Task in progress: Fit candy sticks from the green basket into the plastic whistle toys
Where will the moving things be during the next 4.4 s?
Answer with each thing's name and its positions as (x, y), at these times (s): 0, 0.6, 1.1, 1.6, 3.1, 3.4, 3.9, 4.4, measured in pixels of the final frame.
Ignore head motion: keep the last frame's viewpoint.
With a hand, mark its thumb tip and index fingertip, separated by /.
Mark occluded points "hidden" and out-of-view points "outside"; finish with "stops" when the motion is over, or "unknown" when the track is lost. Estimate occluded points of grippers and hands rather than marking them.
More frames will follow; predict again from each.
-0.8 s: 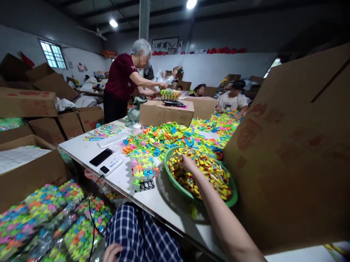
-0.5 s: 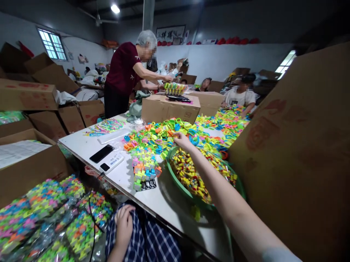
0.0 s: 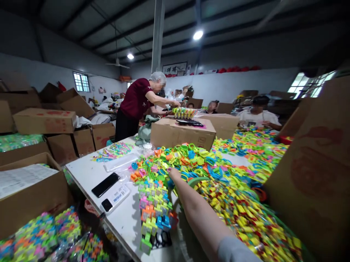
pink plastic whistle toy: hidden (150, 185) outside outside outside outside outside outside
right hand: (165, 167)/(167, 167) (151, 190)/(152, 195) outside outside outside/(167, 258) outside/(167, 246) outside outside

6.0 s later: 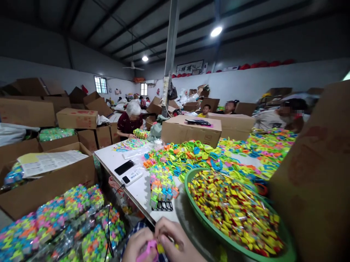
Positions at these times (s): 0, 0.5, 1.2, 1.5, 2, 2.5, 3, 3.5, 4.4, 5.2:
pink plastic whistle toy: hidden hidden (159, 231) (158, 236) (145, 247) (168, 228) (168, 205) (164, 202) (161, 204) (162, 205)
yellow and red candy stick: (162, 247) (169, 249) (175, 225) (174, 230) (156, 232) hidden hidden hidden hidden hidden
right hand: (158, 235)/(157, 241) (170, 234)/(166, 243) (167, 215)/(168, 232) (164, 220)/(166, 238) (159, 229)/(156, 229) (167, 229)/(164, 226) (161, 210)/(159, 208) (157, 207)/(156, 207) stops

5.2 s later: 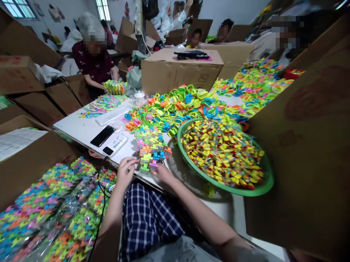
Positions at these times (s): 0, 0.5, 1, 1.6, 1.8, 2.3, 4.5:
pink plastic whistle toy: (153, 166) (153, 166) (152, 165) (152, 164) (152, 165) (152, 166) (144, 171)
left hand: (134, 165)/(140, 162) (145, 160)/(151, 158) (143, 173)/(143, 169) (145, 169)/(146, 171) (145, 169)/(146, 171) (142, 165)/(144, 161) (154, 213)/(160, 217)

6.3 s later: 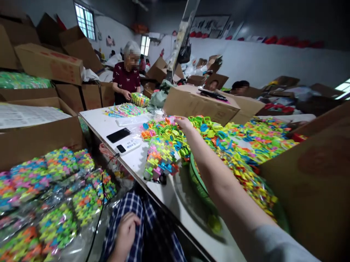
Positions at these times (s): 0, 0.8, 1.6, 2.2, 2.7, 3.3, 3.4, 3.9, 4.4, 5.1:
pink plastic whistle toy: (171, 119) (155, 248) (150, 237) (154, 241) (157, 247) outside outside (161, 225) (166, 175) (161, 177)
yellow and red candy stick: hidden (191, 246) (184, 244) (185, 245) (190, 251) outside outside (170, 236) hidden hidden
left hand: (135, 219)/(140, 227) (151, 230)/(154, 232) (163, 235)/(147, 212) (170, 246)/(155, 223) (173, 250)/(160, 226) outside/(165, 258) outside/(164, 254) (165, 239)/(167, 207) (144, 179)/(143, 176) (149, 182)/(144, 176)
right hand: (173, 119)/(173, 117) (185, 259)/(186, 231) (177, 256)/(177, 235) (191, 249)/(179, 234) (194, 257)/(183, 240) outside outside/(185, 259) (169, 242)/(161, 239) (160, 182)/(158, 179) (156, 181)/(155, 180)

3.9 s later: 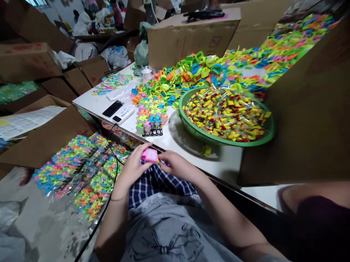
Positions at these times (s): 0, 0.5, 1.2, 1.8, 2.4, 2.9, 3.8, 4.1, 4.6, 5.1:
pink plastic whistle toy: (147, 128) (147, 128) (147, 128) (147, 128) (147, 128) (147, 128) hidden hidden (151, 130) (154, 130)
pink plastic whistle toy: (150, 156) (160, 128) (157, 131) (155, 130) (155, 130) (155, 131) (155, 129) (156, 129) (156, 129) (159, 131)
left hand: (154, 162)/(151, 143) (143, 137)/(141, 135) (147, 138)/(141, 135) (149, 155)/(150, 151) (156, 173)/(161, 171) (157, 172)/(161, 170) (153, 129)/(154, 122) (153, 128)/(154, 122) (148, 136)/(135, 128) (144, 139)/(147, 137)
right hand: (160, 164)/(154, 164) (156, 135)/(154, 134) (153, 136)/(153, 136) (153, 136)/(152, 135) (153, 137)/(152, 137) (152, 137)/(151, 137) (153, 135)/(149, 131) (154, 135)/(151, 134) stops

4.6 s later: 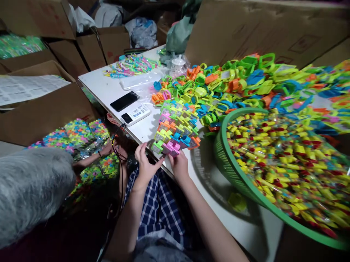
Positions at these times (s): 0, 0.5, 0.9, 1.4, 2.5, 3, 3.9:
left hand: (162, 156)/(148, 141) (154, 151)/(158, 150) (156, 151)/(158, 149) (160, 152)/(162, 150) (158, 150)/(159, 149) (146, 185)/(150, 191) (150, 180)/(153, 185)

